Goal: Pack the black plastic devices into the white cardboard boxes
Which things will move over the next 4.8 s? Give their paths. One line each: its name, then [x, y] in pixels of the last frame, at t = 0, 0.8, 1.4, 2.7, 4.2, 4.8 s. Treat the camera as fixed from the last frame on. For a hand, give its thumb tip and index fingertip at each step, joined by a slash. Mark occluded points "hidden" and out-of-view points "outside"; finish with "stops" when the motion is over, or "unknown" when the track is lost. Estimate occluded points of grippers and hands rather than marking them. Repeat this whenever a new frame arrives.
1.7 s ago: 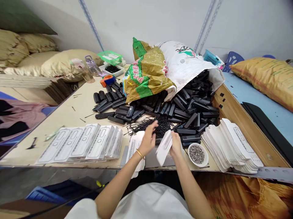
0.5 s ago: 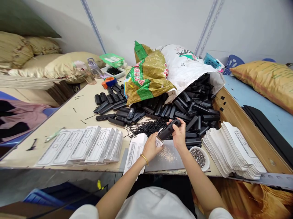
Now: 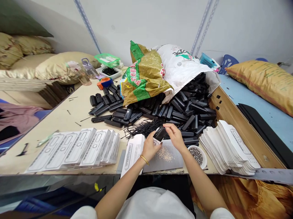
white cardboard box: [157, 142] [159, 137] [162, 138] [78, 139] [89, 143] [97, 148]
left hand: [160, 142]/[158, 131] [164, 143]/[157, 128] [163, 145]/[160, 138] [89, 136]/[74, 129] [109, 141]/[99, 128] [181, 136]/[184, 133]
right hand: [168, 127]/[165, 126] [168, 129]/[168, 130] [161, 134]/[163, 130] [181, 144]/[179, 144] [176, 149]/[174, 151] [189, 152]/[188, 153]

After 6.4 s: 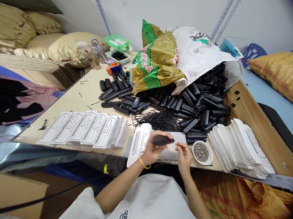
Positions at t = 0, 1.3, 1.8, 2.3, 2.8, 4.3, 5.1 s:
white cardboard box: [138, 144] [145, 157] [157, 158] [156, 159] [154, 137] [160, 141] [166, 137]
black plastic device: [163, 141] [162, 145] [162, 145] [162, 145] [162, 145] [166, 132] [166, 137]
left hand: [166, 145]/[165, 137] [147, 140]/[156, 138] [160, 140]/[153, 128] [163, 141]/[152, 128] [160, 141]/[157, 128] [168, 143]/[163, 129] [169, 141]/[164, 126]
right hand: [178, 147]/[177, 145] [156, 132]/[160, 132] [162, 132]/[163, 136] [163, 132]/[160, 136] [164, 131]/[160, 130] [174, 129]/[172, 131] [184, 130]/[181, 133]

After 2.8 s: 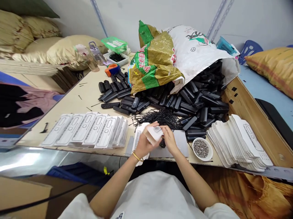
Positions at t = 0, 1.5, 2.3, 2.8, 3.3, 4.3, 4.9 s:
white cardboard box: [154, 134] [160, 138] [166, 134] [166, 134] [161, 133] [88, 122] [85, 127]
black plastic device: [163, 143] [166, 129] [166, 134] hidden hidden hidden hidden
left hand: [160, 138]/[157, 125] [168, 140]/[163, 127] [169, 138]/[163, 124] [169, 138]/[163, 124] [166, 136]/[159, 123] [112, 112]/[105, 105] [184, 123]/[185, 123]
right hand: [164, 129]/[160, 128] [173, 126]/[172, 128] [183, 126]/[180, 130] [174, 133]/[172, 137] [161, 133]/[159, 132] [199, 141]/[198, 143] [199, 144]/[197, 145]

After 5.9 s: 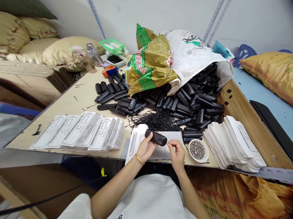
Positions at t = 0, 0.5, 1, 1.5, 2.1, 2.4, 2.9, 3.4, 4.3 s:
white cardboard box: [136, 143] [136, 143] [136, 143] [138, 141] [143, 157] [149, 159] [153, 162] [151, 164] [149, 160]
black plastic device: [156, 137] [154, 138] [153, 130] [162, 130] stops
left hand: [152, 133]/[154, 132] [152, 133]/[151, 132] [158, 133]/[155, 127] [150, 142]/[147, 132] [148, 146]/[156, 146] [155, 144]/[157, 134] [161, 141]/[153, 132] [161, 143]/[152, 129] [161, 146]/[154, 130]
right hand: [169, 143]/[168, 144] [167, 145]/[166, 146] [183, 141]/[183, 140] [156, 137]/[154, 138] [155, 135]/[160, 137] [162, 136]/[162, 132] [161, 136]/[160, 135] [162, 135]/[159, 138] [161, 138]/[159, 137]

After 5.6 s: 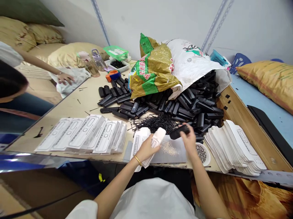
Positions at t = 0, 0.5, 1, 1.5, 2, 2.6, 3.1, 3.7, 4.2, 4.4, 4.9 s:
white cardboard box: [154, 145] [159, 139] [164, 137] [164, 138] [162, 138] [161, 142] [135, 131] [60, 128] [64, 132] stops
black plastic device: [179, 132] [160, 135] [165, 136] hidden hidden hidden hidden hidden hidden hidden hidden
left hand: [161, 146]/[158, 136] [163, 145]/[160, 130] [166, 142]/[164, 128] [166, 144]/[162, 130] [164, 145]/[160, 132] [165, 146]/[161, 132] [139, 134]/[133, 124] [77, 124]/[45, 118] [69, 122]/[40, 117] [133, 119]/[132, 117] [146, 117]/[144, 113]
right hand: [179, 133]/[181, 124] [170, 127]/[170, 128] [179, 129]/[174, 130] [167, 137]/[164, 140] [165, 140]/[164, 137] [163, 140]/[160, 138] [175, 140]/[175, 132] [180, 138]/[181, 133] [193, 141]/[192, 139] [196, 150]/[196, 151] [195, 150]/[194, 152]

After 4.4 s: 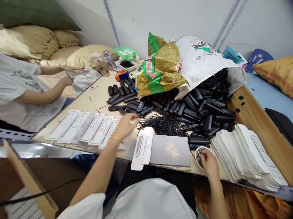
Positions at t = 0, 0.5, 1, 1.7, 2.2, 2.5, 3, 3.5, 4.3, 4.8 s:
black plastic device: [147, 111] [148, 110] [159, 129] [161, 138] [162, 141] [161, 141] [160, 139] [160, 140] [168, 140] [167, 142]
left hand: [137, 117]/[136, 116] [150, 116]/[149, 112] [163, 130]/[163, 126] [161, 135]/[163, 134] [161, 138]/[164, 137] [161, 138]/[163, 137] [161, 137]/[162, 137] [161, 137]/[162, 136] [171, 144]/[167, 137] [168, 146]/[165, 139]
right hand: [201, 154]/[201, 155] [200, 154]/[198, 156] [181, 142]/[182, 143] [173, 146]/[171, 146] [174, 147]/[172, 147] [172, 148]/[170, 147] [173, 147]/[171, 149] [173, 146]/[172, 149] [187, 146]/[185, 146] [177, 141]/[175, 142]

